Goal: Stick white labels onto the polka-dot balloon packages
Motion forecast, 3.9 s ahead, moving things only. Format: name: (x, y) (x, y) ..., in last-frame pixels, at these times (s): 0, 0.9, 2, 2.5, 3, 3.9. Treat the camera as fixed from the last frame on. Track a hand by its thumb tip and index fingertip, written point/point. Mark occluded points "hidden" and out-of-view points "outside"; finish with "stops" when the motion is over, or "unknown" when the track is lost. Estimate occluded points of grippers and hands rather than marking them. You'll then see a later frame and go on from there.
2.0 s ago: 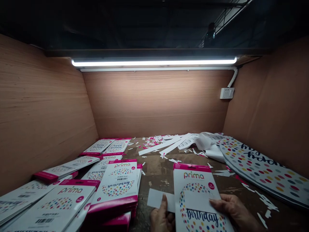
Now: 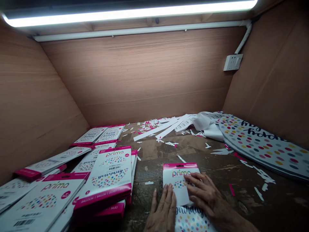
blank white label: (181, 196) (187, 192) (187, 192) (187, 192) (187, 192) hidden
barcode sticker: hidden hidden outside outside (237, 192) (187, 195)
right hand: (192, 197)/(185, 190) (202, 211)/(193, 203) outside outside (248, 194)/(246, 197) (192, 192)/(191, 197)

